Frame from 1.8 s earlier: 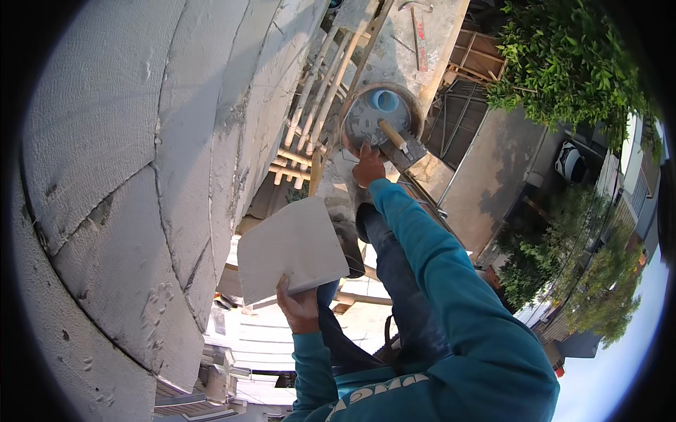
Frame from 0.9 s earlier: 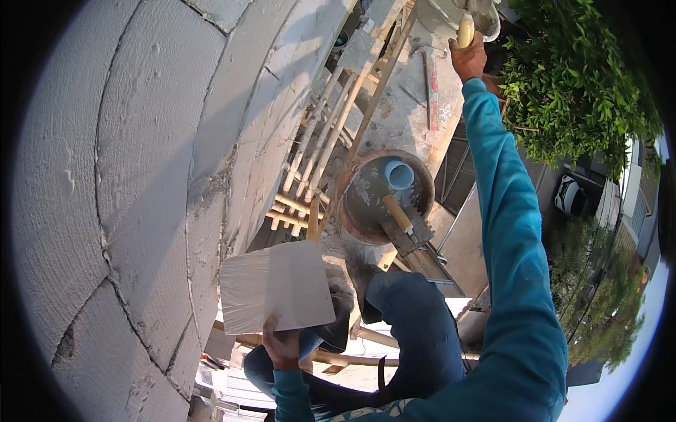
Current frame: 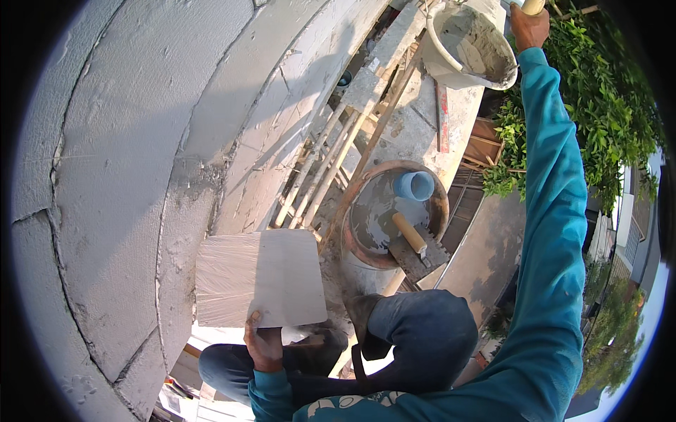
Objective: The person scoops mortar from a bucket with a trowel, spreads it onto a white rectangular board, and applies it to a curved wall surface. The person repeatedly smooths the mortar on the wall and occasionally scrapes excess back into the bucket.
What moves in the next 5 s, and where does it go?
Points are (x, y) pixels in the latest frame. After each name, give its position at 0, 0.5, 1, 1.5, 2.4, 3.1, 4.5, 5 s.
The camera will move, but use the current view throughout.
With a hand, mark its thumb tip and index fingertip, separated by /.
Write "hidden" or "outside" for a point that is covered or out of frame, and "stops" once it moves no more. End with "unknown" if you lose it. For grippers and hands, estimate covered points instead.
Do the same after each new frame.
white rectangular block: (260, 279) (259, 277) (254, 272) (258, 269) (255, 252) (301, 157) (293, 171) (294, 147)
pointed trowel with wooden handle: (534, 5) (516, 24) (496, 8) (496, 68) (456, 110) (478, 115) (453, 211) (425, 238)
white mortar bucket: (471, 45) (429, 110) (447, 92) (452, 100) stops
left hand: (255, 316)/(261, 298) (256, 312)/(258, 295) (251, 311)/(253, 291) (256, 308)/(256, 289) (257, 299)/(256, 285) (284, 214)/(291, 193) (298, 203)/(302, 174) (302, 176)/(307, 158)
right hand: outside (488, 56)/(496, 58) (494, 58)/(509, 54) (508, 123)/(522, 109) (473, 127)/(473, 126) (484, 153)/(482, 148) (479, 283)/(481, 262) (467, 295)/(456, 270)

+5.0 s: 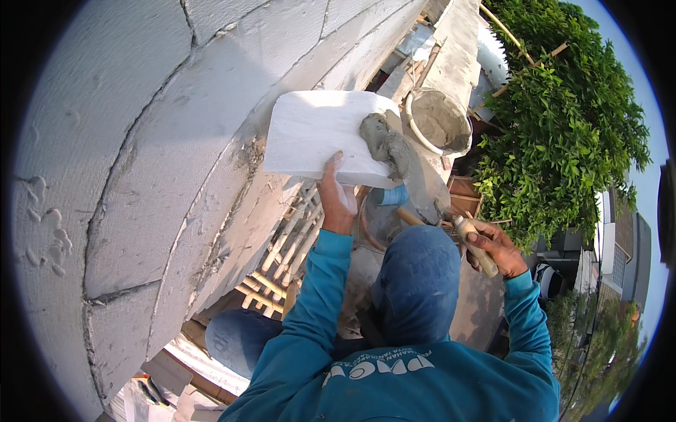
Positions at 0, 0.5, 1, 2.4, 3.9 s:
white rectangular block: (332, 137) (331, 132) (329, 134) (315, 223) outside
pointed trowel with wooden handle: (431, 198) (424, 171) (418, 205) hidden (124, 409)
left hand: (336, 157)/(338, 149) (350, 154)/(340, 146) (335, 153)/(334, 146) (295, 223)/(295, 218) outside
right hand: (472, 234)/(458, 229) (452, 199)/(449, 199) (459, 236)/(446, 232) unknown

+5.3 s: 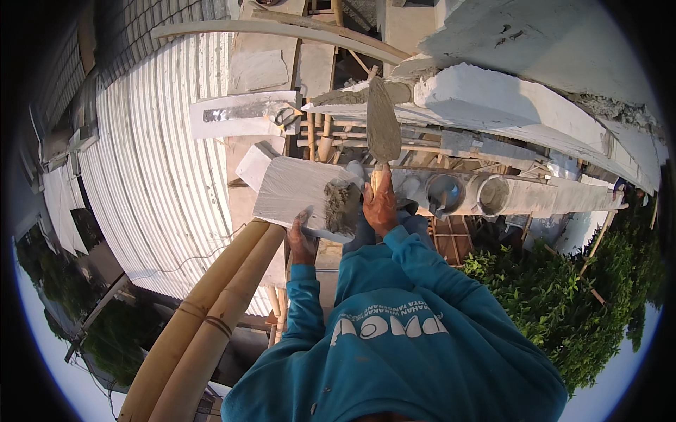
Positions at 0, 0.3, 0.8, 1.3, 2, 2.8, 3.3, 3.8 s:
white rectangular block: (306, 197) (302, 199) (302, 200) (293, 206) (289, 209) (300, 191) (347, 179) (406, 180)
pointed trowel with wooden handle: (383, 137) (377, 141) (407, 136) (397, 149) (356, 148) (427, 177) (451, 236) (484, 227)
left hand: (296, 219)/(305, 210) (288, 220)/(300, 211) (287, 220)/(297, 211) (277, 231)/(286, 222) (275, 234)/(283, 225) (281, 216)/(292, 206) (324, 190)/(331, 182) (396, 192)/(391, 180)
right hand: (369, 186)/(387, 163) (376, 189)/(386, 166) (409, 187)/(419, 162) (376, 183)/(393, 175) (364, 177)/(372, 162) (420, 210)/(433, 197) (443, 246)/(456, 237) (473, 244)/(479, 243)

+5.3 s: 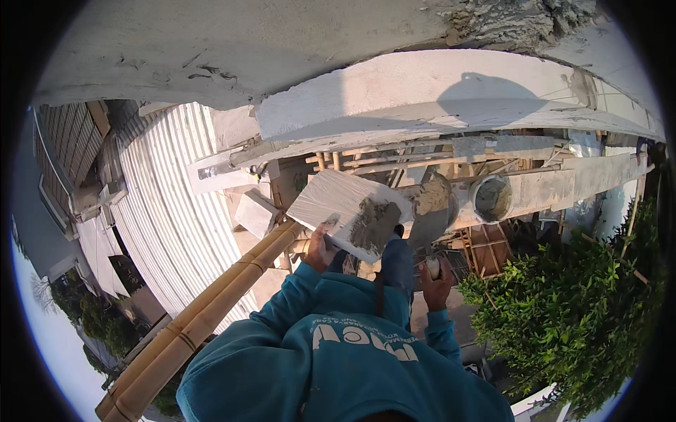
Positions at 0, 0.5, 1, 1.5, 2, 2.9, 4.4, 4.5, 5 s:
white rectangular block: (346, 213) (297, 236) (297, 230) (295, 225) (293, 221) (293, 218) (352, 201) (358, 202) (373, 200)
pointed trowel with wooden handle: (430, 224) (311, 186) (308, 179) (306, 178) (308, 180) (297, 186) (461, 249) (482, 234) (489, 201)
left hand: (325, 227)/(334, 219) (290, 250)/(300, 242) (291, 245)/(300, 236) (286, 242)/(297, 231) (286, 236)/(294, 228) (285, 235)/(294, 227) (319, 213)/(326, 209) (327, 211)/(334, 207) (362, 206)/(357, 200)
right hand: (420, 266)/(430, 259) (323, 221)/(331, 222) (335, 220)/(334, 234) (328, 197)/(335, 213) (338, 222)/(330, 244) (317, 218)/(328, 231) (450, 277)/(464, 268) (466, 261)/(480, 256) (483, 210)/(485, 211)

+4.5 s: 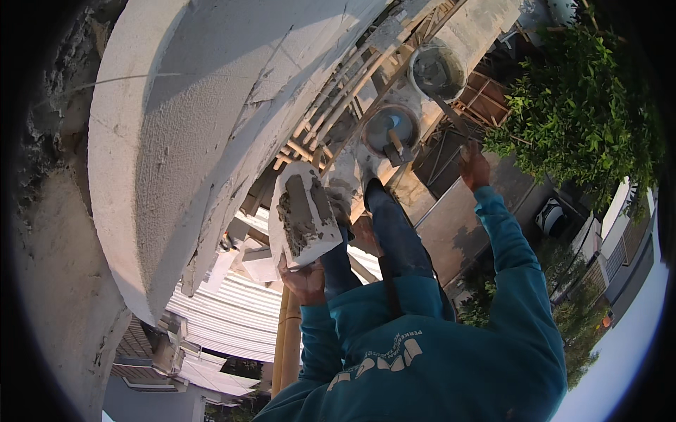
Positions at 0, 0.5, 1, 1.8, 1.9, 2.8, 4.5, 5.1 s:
white rectangular block: (303, 216) (316, 198) (353, 142) (379, 110) (382, 108) (357, 151) (204, 313) (204, 321)
pointed trowel with wooden handle: (455, 119) (437, 74) (451, 92) (434, 147) (436, 157) (455, 96) (424, 87) (424, 87)
left hand: (283, 255)/(289, 239) (306, 222)/(303, 212) (330, 161)/(336, 154) (358, 132)/(360, 129) (368, 133)/(359, 129) (337, 181)/(339, 165) (190, 322)/(188, 303) (209, 354)/(209, 333)
right hand: (460, 162)/(471, 144) (439, 89)/(442, 88) (463, 111)/(468, 105) (435, 211)/(444, 191) (437, 220)/(446, 200) (452, 124)/(458, 111) (303, 231)/(294, 195) (357, 204)/(352, 180)

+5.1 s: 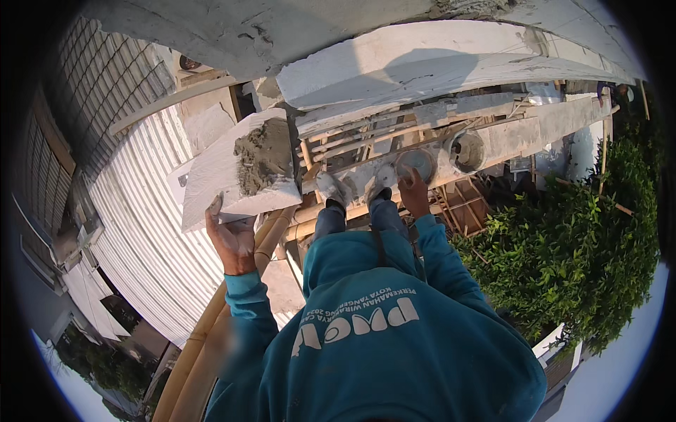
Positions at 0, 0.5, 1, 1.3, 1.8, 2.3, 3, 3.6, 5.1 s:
white rectangular block: (243, 169) (282, 218) (335, 191) (350, 182) (350, 186) (340, 190) (312, 200) (271, 236) (260, 244)
pointed trowel with wooden handle: (456, 150) (456, 150) (460, 152) (460, 161) (460, 156) (473, 162) (500, 180) (379, 180) (215, 113)
left hand: (216, 202)/(223, 188) (271, 236)/(254, 235) (326, 196)/(320, 196) (340, 185)/(339, 183) (342, 187)/(337, 188) (326, 202)/(321, 198) (289, 223)/(293, 213) (266, 263)/(269, 252) (256, 269)/(261, 259)
right hand: (401, 181)/(406, 166) (437, 187)/(445, 188) (453, 159)/(448, 168) (465, 176)/(469, 175) (450, 171)/(455, 174) (451, 180)/(452, 181) (467, 187)/(468, 188) (363, 203)/(368, 192) (168, 121)/(191, 117)

